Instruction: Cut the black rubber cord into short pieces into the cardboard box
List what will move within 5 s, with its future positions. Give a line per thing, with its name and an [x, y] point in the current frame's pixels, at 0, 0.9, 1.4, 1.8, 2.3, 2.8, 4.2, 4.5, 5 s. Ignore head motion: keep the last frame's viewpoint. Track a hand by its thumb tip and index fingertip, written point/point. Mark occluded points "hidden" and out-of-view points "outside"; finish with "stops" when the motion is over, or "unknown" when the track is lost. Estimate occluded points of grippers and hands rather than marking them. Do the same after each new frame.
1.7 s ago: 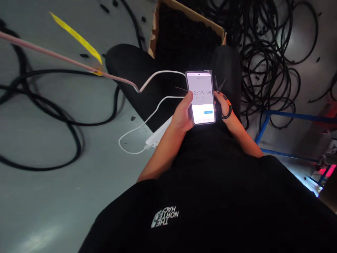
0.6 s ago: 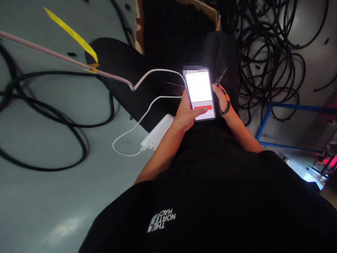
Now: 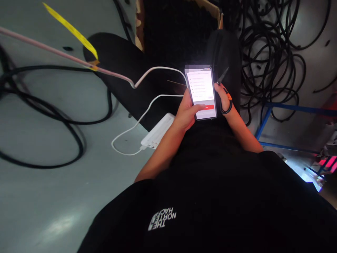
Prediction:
left hand: [208, 105]/[202, 83] [192, 83]/[201, 81] [195, 88]/[200, 83] [190, 81]/[202, 81] [189, 81]/[200, 79] [200, 95]/[200, 85] [185, 78]/[199, 81] [178, 79]/[198, 80] [182, 76]/[198, 77]
right hand: [213, 80]/[206, 87] [206, 86]/[204, 86] [207, 84]/[203, 88] [206, 84]/[203, 88] [206, 83]/[204, 88] [206, 83]/[204, 87] [205, 87]/[201, 88] [206, 85]/[199, 87] [205, 86]/[202, 89]

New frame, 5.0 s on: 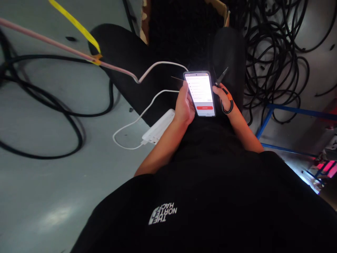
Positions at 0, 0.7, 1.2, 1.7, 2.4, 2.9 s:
left hand: [187, 72]/[202, 74] [188, 75]/[204, 77] [210, 94]/[201, 82] [205, 85]/[202, 79] [184, 75]/[198, 73] [184, 78]/[197, 73]

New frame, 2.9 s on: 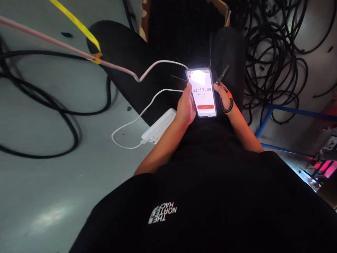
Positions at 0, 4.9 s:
left hand: [184, 77]/[197, 73] [211, 66]/[203, 72]

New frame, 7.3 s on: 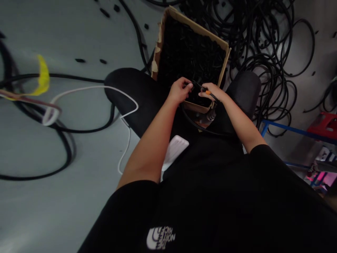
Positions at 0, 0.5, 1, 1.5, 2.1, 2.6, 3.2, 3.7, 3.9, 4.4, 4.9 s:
black and orange scissors: [204, 90] [203, 90] [203, 91] [206, 93] [206, 88] [217, 121] [204, 86] [205, 86] [205, 84] [204, 89] [205, 85]
long black rubber cord: [190, 86] [189, 91] [190, 88] [191, 90] [184, 88] [173, 82] [191, 85] [191, 86] [187, 85] [191, 90] [189, 85]
left hand: [198, 84]/[189, 85] [197, 85]/[192, 86] [199, 89]/[191, 86] [202, 90]/[194, 91] [189, 75]/[189, 79] [176, 61]/[169, 71] [200, 82]/[191, 82] [200, 81]/[191, 84] [197, 77]/[190, 83] [198, 87]/[193, 84] [193, 84]/[191, 79]
right hand: [198, 95]/[203, 93] [194, 94]/[199, 93] [194, 96]/[201, 95] [201, 98]/[203, 97] [196, 91]/[202, 88] [206, 127]/[208, 125] [197, 92]/[201, 89] [195, 92]/[202, 90] [200, 90]/[204, 89] [199, 94]/[201, 91] [199, 90]/[203, 89]

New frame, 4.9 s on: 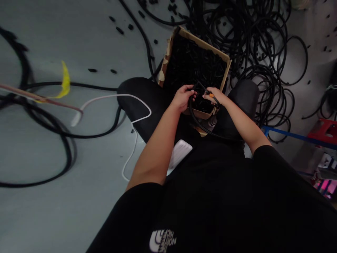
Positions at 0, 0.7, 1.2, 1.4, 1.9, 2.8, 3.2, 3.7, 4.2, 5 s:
long black rubber cord: [192, 93] [194, 94] [193, 96] [191, 96] [192, 97] [188, 93] [193, 96] [192, 95] [191, 95] [186, 87]
left hand: [196, 92]/[194, 88] [200, 93]/[195, 91] [200, 96]/[195, 94] [198, 94]/[193, 93] [202, 93]/[195, 95] [193, 81]/[192, 85] [202, 91]/[194, 91] [203, 93]/[195, 93] [201, 90]/[195, 95] [196, 76]/[185, 79]
right hand: [201, 97]/[205, 96] [202, 98]/[204, 97] [202, 102]/[206, 100] [203, 102]/[206, 100] [203, 101]/[206, 99] [199, 96]/[205, 95] [198, 100]/[203, 98] [202, 99]/[204, 97] [199, 101]/[206, 98] [191, 100]/[201, 101]

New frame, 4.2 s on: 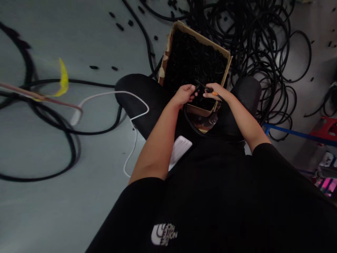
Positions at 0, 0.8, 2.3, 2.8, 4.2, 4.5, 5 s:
long black rubber cord: [191, 91] [187, 84] [192, 87] [193, 90] [193, 90] [192, 91] [189, 90]
left hand: [201, 87]/[196, 91] [197, 72]/[186, 75] [202, 84]/[194, 86] [200, 81]/[196, 90] [204, 89]/[198, 91] [204, 86]/[196, 92] [199, 79]/[193, 85]
right hand: [199, 98]/[207, 94] [191, 97]/[201, 97] [199, 92]/[207, 92] [203, 97]/[209, 95] [202, 98]/[207, 94] [204, 96]/[208, 93] [201, 95]/[208, 92]

